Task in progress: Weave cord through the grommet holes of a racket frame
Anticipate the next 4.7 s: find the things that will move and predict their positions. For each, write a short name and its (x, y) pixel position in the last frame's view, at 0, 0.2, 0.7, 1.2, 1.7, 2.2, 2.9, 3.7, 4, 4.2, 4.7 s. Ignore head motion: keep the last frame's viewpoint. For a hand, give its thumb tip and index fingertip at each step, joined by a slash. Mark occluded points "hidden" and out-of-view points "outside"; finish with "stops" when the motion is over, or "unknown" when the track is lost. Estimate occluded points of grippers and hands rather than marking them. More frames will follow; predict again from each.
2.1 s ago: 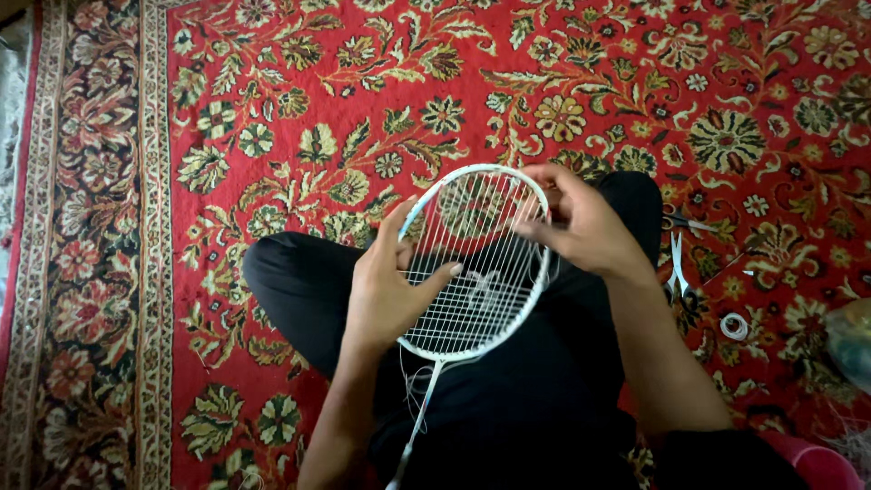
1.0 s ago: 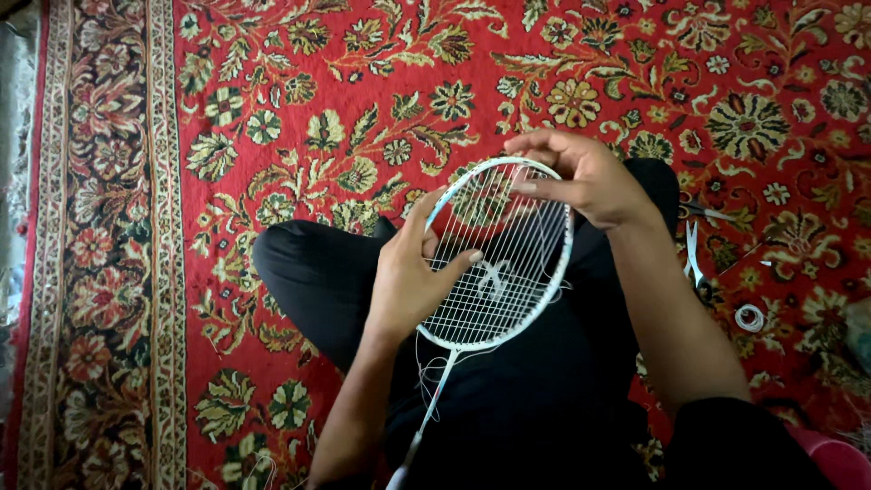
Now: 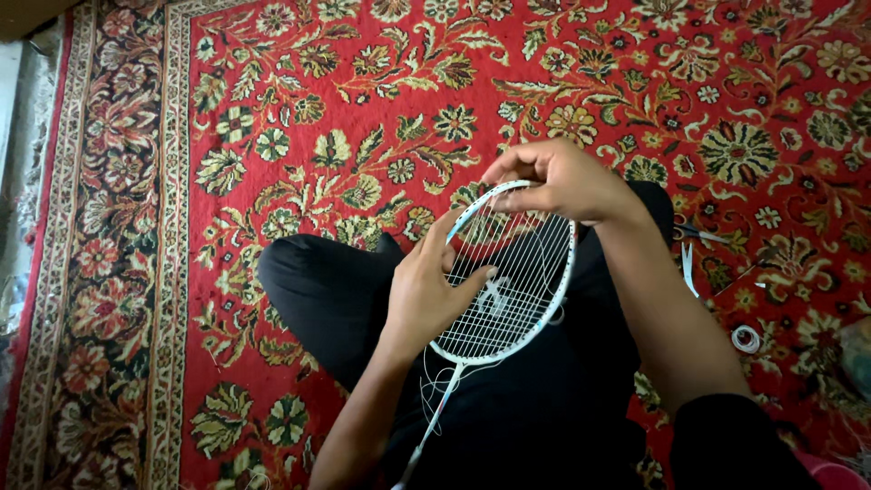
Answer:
loose end of white racket string: (536, 248) (536, 250) (530, 244) (496, 240) (464, 284) (458, 296) (462, 298) (464, 300) (466, 302) (465, 302) (460, 298)
left hand: (491, 273)/(461, 212) (490, 257)/(470, 206) (480, 242)/(482, 212) (449, 248)/(443, 223) (456, 289)/(445, 257) (461, 295)/(448, 261) (472, 295)/(459, 263) stops
right hand: (498, 211)/(483, 187) (492, 220)/(477, 195) (491, 230)/(470, 204) (472, 222)/(469, 218) (467, 269)/(463, 260) (458, 274)/(462, 275) (468, 280)/(474, 292) (472, 284)/(480, 294) (472, 283)/(483, 292) (470, 281)/(478, 290) (467, 277)/(471, 285)

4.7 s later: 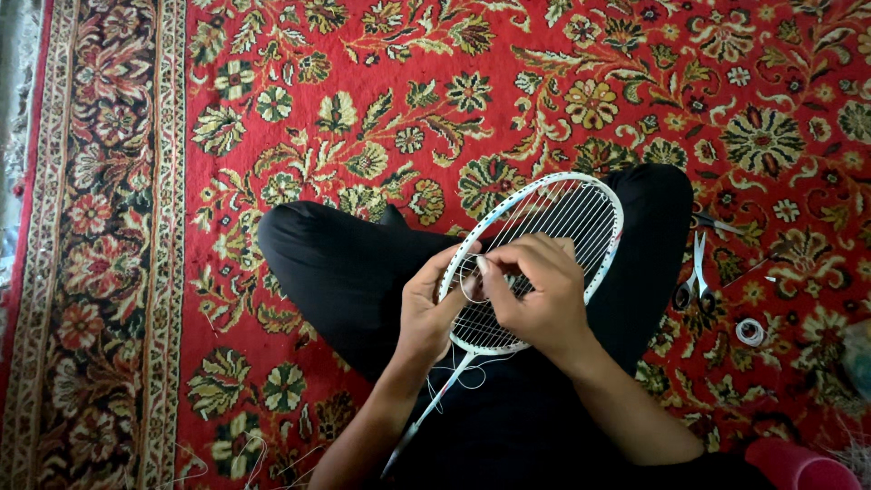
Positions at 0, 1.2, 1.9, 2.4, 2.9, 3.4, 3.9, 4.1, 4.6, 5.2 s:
white badminton racket: (524, 272) (450, 241) (310, 357) (314, 409) (323, 389) (397, 346) (407, 337) (408, 338) (407, 330) (408, 329)
thin metal stringing awl: (744, 274) hidden hidden hidden (511, 264) (547, 384) (549, 393) (547, 391) (543, 379) (568, 382)
loose end of white racket string: (471, 279) (560, 255) (399, 324) (384, 370) (384, 370) (384, 370) (471, 376) (466, 375) (454, 365) (442, 363)
left hand: (481, 282)/(471, 247) (397, 184)/(394, 200) (228, 330)/(232, 355) (249, 384)/(258, 408) (265, 354)/(265, 341) (438, 322)/(433, 255) (473, 338)/(457, 272) (476, 338)/(460, 271) (483, 331)/(461, 268) (478, 327)/(458, 263)
right hand: (482, 258)/(485, 267) (625, 231)/(620, 221) (399, 320)/(417, 322) (447, 177)/(462, 188) (509, 254)/(510, 254) (549, 402)/(537, 379) (553, 410)/(528, 388) (549, 408)/(525, 385) (545, 397)/(523, 369) (550, 402)/(557, 374)

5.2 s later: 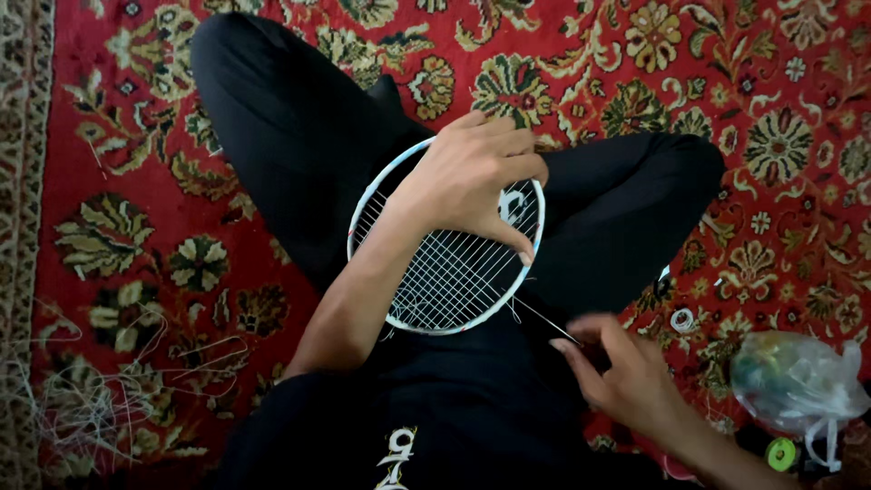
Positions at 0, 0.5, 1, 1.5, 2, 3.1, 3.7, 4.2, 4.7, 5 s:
white badminton racket: (441, 242) (477, 274) (461, 249) (470, 255) (469, 255) (470, 254) (468, 253) (465, 244) (467, 248) (359, 288)
thin metal stringing awl: (563, 332) (619, 337) (575, 333) (576, 336) (574, 336) (576, 337) (568, 336) (558, 332) (584, 332) (569, 316)
loose end of white racket string: (516, 310) (422, 169) stops
left hand: (536, 266)/(533, 180) (564, 282)/(569, 208) (571, 237)/(546, 156) (563, 256)/(543, 175) (567, 253)/(542, 178) (567, 252)/(545, 176) (568, 255)/(550, 177) (573, 253)/(547, 170) (563, 239)/(534, 165) (425, 232)/(378, 180)
right hand: (560, 355)/(572, 328) (633, 350)/(613, 370) (593, 360)/(578, 331) (591, 362)/(576, 334) (590, 362)/(574, 333) (590, 363)/(577, 333) (580, 365)/(568, 333) (570, 348)/(549, 320) (571, 345)/(573, 332) (562, 305)/(564, 339)

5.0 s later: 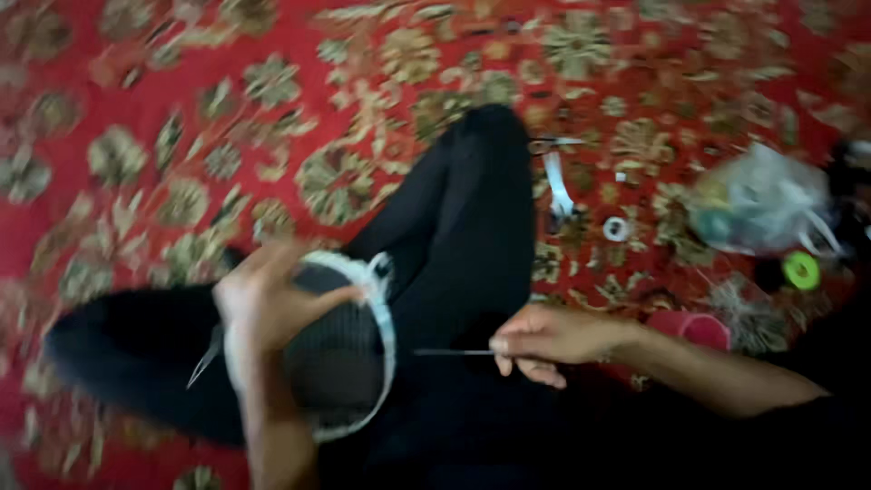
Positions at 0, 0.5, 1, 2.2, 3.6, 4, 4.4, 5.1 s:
white badminton racket: (316, 351) (242, 411) hidden (448, 252) stops
thin metal stringing awl: (483, 353) (423, 193) stops
coil of white string: (615, 229) (615, 229) (460, 132) (502, 301) (565, 312) (563, 304) (564, 297) (569, 285)
left hand: (370, 297)/(324, 263) (224, 351)/(157, 337) unknown
right hand: (496, 342)/(503, 372) (426, 196)/(433, 197) (462, 153)/(464, 157) (529, 294)/(517, 291) (654, 309)/(642, 294) (616, 309)/(612, 314) (594, 312)/(589, 325) (605, 309)/(589, 318)

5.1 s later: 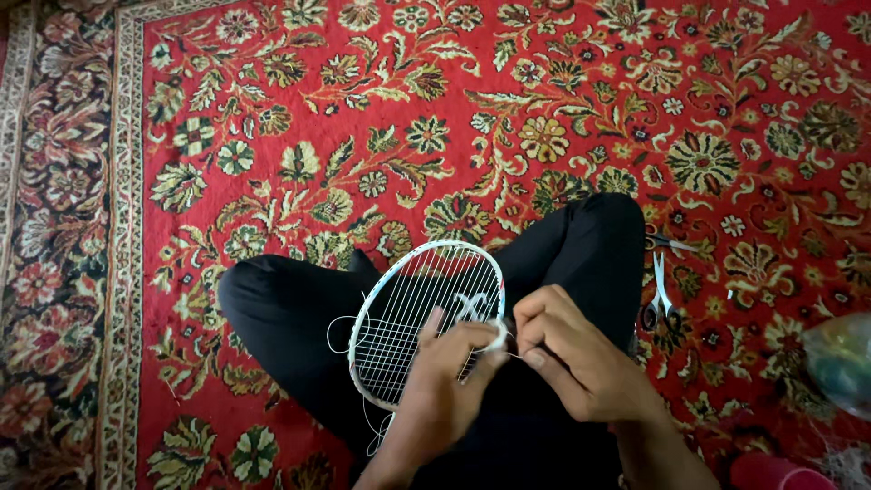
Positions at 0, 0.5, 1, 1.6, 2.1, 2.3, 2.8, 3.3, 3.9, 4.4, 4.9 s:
coil of white string: (495, 338) (412, 290) (395, 308) (492, 364) (364, 310) (282, 298) (523, 332) (393, 313) (617, 349) (635, 311) (604, 335)
left hand: (494, 351)/(494, 343) (429, 313)/(433, 305) (382, 308)/(403, 308) (479, 341)/(495, 348) (372, 328)/(387, 316) (297, 312)/(304, 290) (510, 367)/(528, 354) (392, 345)/(401, 318) (477, 321)/(483, 325) (574, 380)/(599, 365) (424, 292)/(439, 295)
right hand: (527, 351)/(526, 362) (581, 343)/(569, 361) (658, 327)/(639, 294) (493, 346)/(474, 329) (635, 329)/(629, 334) (698, 273)/(687, 271) (535, 368)/(534, 309) (682, 319)/(673, 287) (731, 376)/(705, 385) (739, 371)/(744, 296) (789, 378)/(775, 374)

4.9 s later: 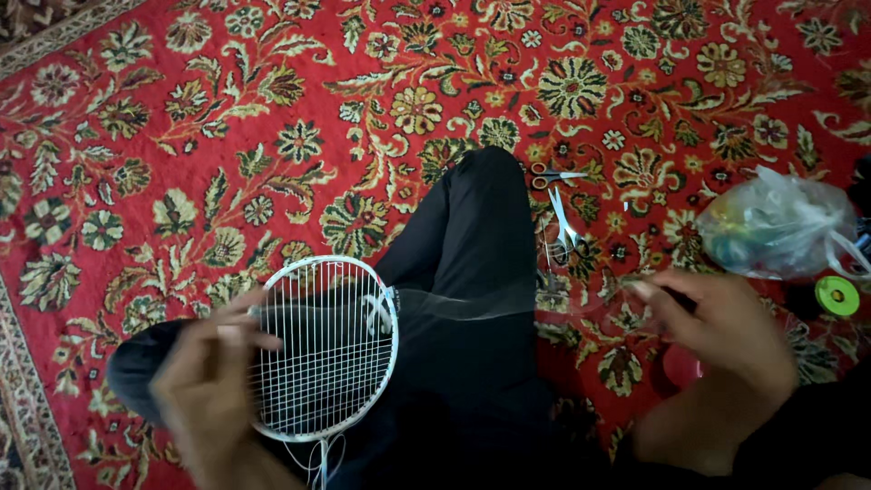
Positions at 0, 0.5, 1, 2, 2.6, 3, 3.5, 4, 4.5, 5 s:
coil of white string: (456, 310) (479, 316) (505, 299) (486, 309) (456, 321) (453, 326) (431, 312) (422, 334) (471, 322) (475, 346)
large black-handled scissors: (563, 229) (563, 229) (565, 227) (647, 163) (446, 244) (453, 254) (482, 283) (448, 305) (488, 218) (463, 230)
left hand: (253, 336)/(270, 333) (387, 309)/(415, 305) (406, 314)/(423, 295) (418, 298)/(428, 289) (430, 294)/(438, 296) (405, 283)/(410, 284) (408, 305)/(402, 304) (414, 315)/(406, 312) (421, 295)/(428, 289) (385, 320)/(375, 295)
right hand: (638, 289)/(632, 286) (545, 319)/(527, 334) (579, 243)/(591, 240) (655, 214)/(669, 179) (468, 275)/(465, 249) (465, 291)/(472, 276) (484, 352)/(486, 322) (463, 359)/(465, 345) (488, 248)/(486, 241) (464, 293)/(461, 290)

